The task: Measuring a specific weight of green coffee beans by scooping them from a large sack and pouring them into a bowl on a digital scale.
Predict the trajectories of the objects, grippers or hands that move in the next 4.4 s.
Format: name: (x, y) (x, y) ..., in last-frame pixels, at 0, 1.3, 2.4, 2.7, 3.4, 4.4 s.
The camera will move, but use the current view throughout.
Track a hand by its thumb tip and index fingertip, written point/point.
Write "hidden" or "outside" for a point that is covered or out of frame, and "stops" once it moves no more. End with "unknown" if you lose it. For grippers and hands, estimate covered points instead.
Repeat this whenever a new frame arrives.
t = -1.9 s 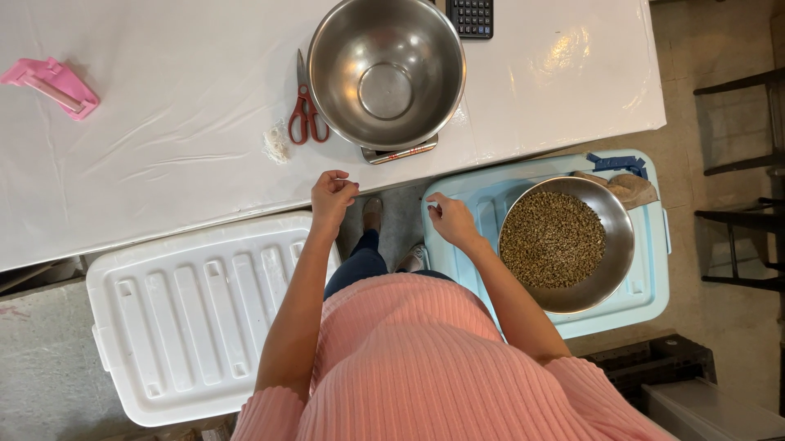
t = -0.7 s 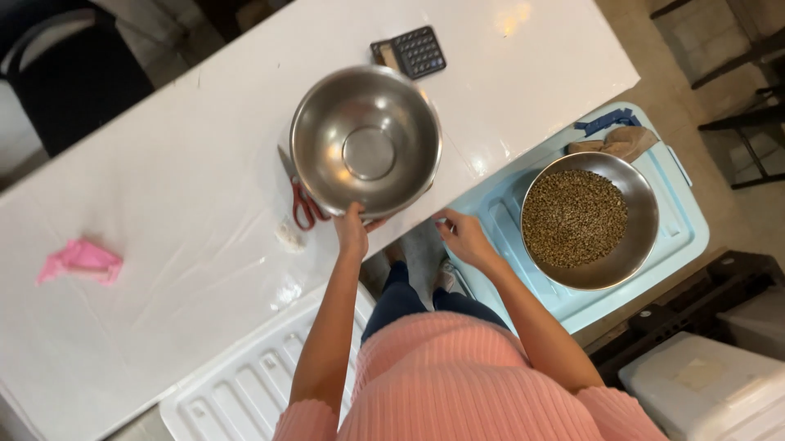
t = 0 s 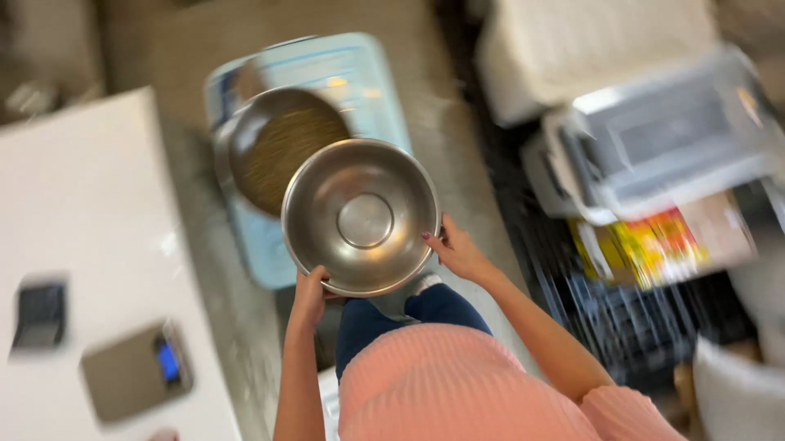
stainless steel mixing bowl: (362, 218) outside outside outside outside outside
left hand: (330, 273)/(316, 259) outside outside outside outside outside
right hand: (425, 234)/(431, 229) outside outside outside outside outside

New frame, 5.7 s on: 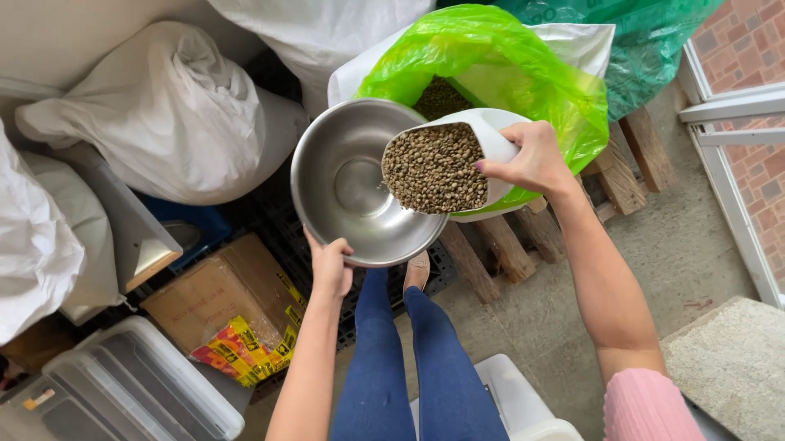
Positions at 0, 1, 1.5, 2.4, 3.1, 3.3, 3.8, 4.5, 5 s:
stainless steel mixing bowl: (370, 183) (390, 179) (359, 179) (302, 185) (321, 189) (356, 182) (399, 176) (396, 166) (410, 167)
white plastic jug scoop with red cap: (456, 162) (512, 147) (521, 140) (443, 136) (473, 147) (471, 156) (532, 139) (553, 129) (584, 130)
left hand: (348, 249)/(309, 215) (365, 254)/(354, 230) (333, 253)/(322, 226) (285, 264)/(275, 247) (307, 267)/(294, 241) (340, 255)/(328, 227) (375, 252)/(363, 223) (373, 246)/(361, 221) (380, 245)/(368, 221)
right hand: (482, 164)/(503, 162) (422, 205)/(477, 214) (449, 151)/(486, 149) (456, 133)/(462, 140) (527, 150)/(534, 152) (505, 160)/(531, 157) (490, 159)/(547, 162) (505, 148)/(574, 159) (498, 179)/(564, 198)

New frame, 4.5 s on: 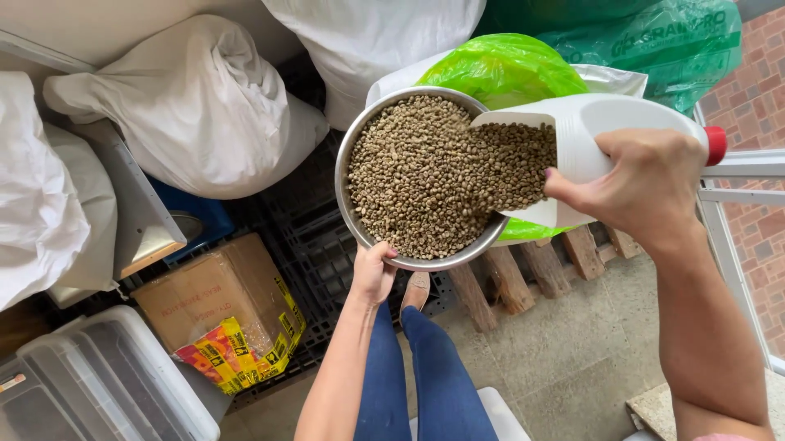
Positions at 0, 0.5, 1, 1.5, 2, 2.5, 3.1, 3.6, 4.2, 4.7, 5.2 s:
stainless steel mixing bowl: (426, 178) (439, 180) (438, 179) (406, 189) (430, 194) (519, 299) outside outside outside outside outside
white plastic jug scoop with red cap: (586, 159) (623, 162) (639, 182) (557, 174) (506, 158) stops
left hand: (393, 254)/(383, 228) (400, 255)/(390, 229) (398, 254)/(389, 228) (363, 270)/(352, 232) (364, 266)/(363, 222) (396, 317)/(422, 265) outside outside outside outside outside
right hand: (551, 168)/(621, 184) (551, 194)/(622, 217) (604, 207)/(692, 243) (543, 171)/(577, 192) (539, 184)/(519, 198) (646, 370)/(603, 387) outside outside outside outside outside

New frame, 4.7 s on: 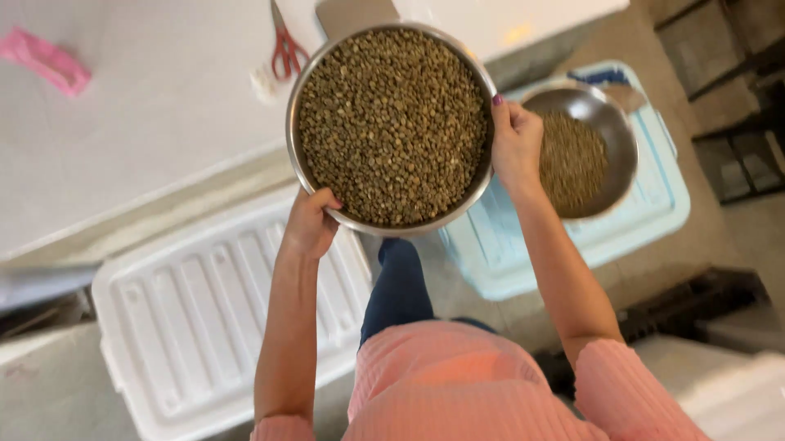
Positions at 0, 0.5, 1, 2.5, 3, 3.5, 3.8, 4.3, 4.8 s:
stainless steel mixing bowl: (392, 129) outside outside (344, 2) (344, 2) (344, 2) hidden hidden hidden
left hand: (339, 206)/(335, 170) (316, 52)/(312, 33) (319, 56)/(314, 42) (376, 215)/(374, 195) (351, 246)/(346, 221) outside outside outside outside
right hand: (496, 101)/(494, 135) outside outside/(420, 0) (432, 185)/(430, 195) (395, 231)/(396, 236) (282, 436)/(293, 431) outside outside outside

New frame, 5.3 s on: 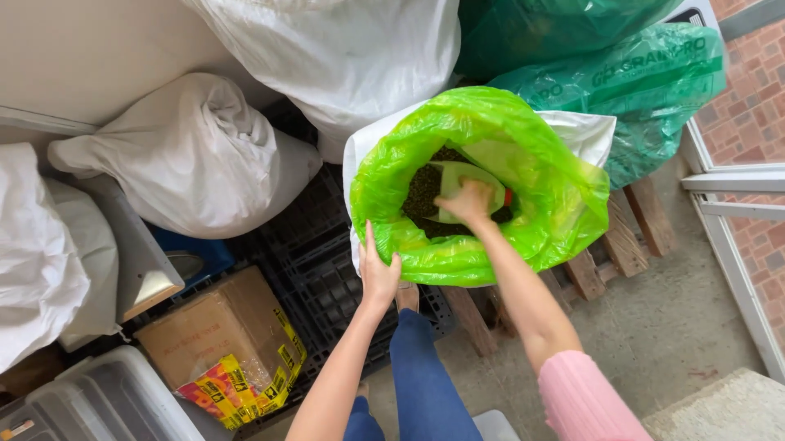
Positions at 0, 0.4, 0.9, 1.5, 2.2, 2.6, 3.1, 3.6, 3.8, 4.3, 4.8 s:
white plastic jug scoop with red cap: (466, 192) (441, 187) (466, 196) (454, 192) outside outside outside outside outside outside outside
left hand: (397, 259)/(368, 218) (393, 262)/(358, 226) (390, 261)/(355, 225) (385, 263)/(352, 228) (263, 421)/(258, 394) outside outside outside outside outside outside
right hand: (431, 200)/(458, 186) (456, 194)/(470, 185) (440, 204)/(464, 192) (489, 189)/(494, 183) (393, 362)/(408, 350) outside outside outside outside outside outside

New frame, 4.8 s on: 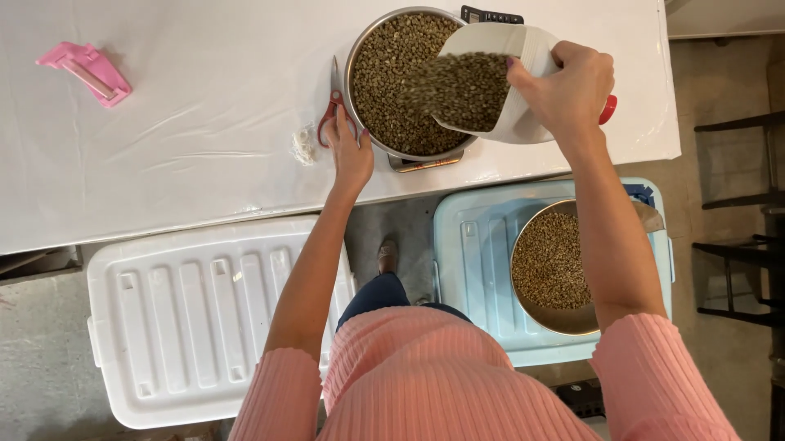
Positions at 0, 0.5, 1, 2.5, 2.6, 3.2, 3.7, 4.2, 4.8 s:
white plastic jug scoop with red cap: (509, 83) (532, 75) (545, 78) (509, 81) (510, 82) (516, 94) (497, 86) (514, 82) (511, 91)
left hand: (364, 129)/(337, 108) (384, 125)/(346, 93) (383, 131)/(350, 95) (405, 44)/(413, 30) (399, 45)/(408, 29) (401, 70)/(405, 39) (450, 54)/(469, 39) (416, 38)/(424, 21) (410, 50)/(421, 38)
right hand: (515, 66)/(567, 83) (587, 49)/(629, 75) (600, 51)/(646, 81) (562, 71)/(590, 105) (562, 71)/(591, 103) (558, 81)/(587, 115) (537, 75)/(559, 106) (565, 75)/(592, 110) (548, 77)/(585, 107)

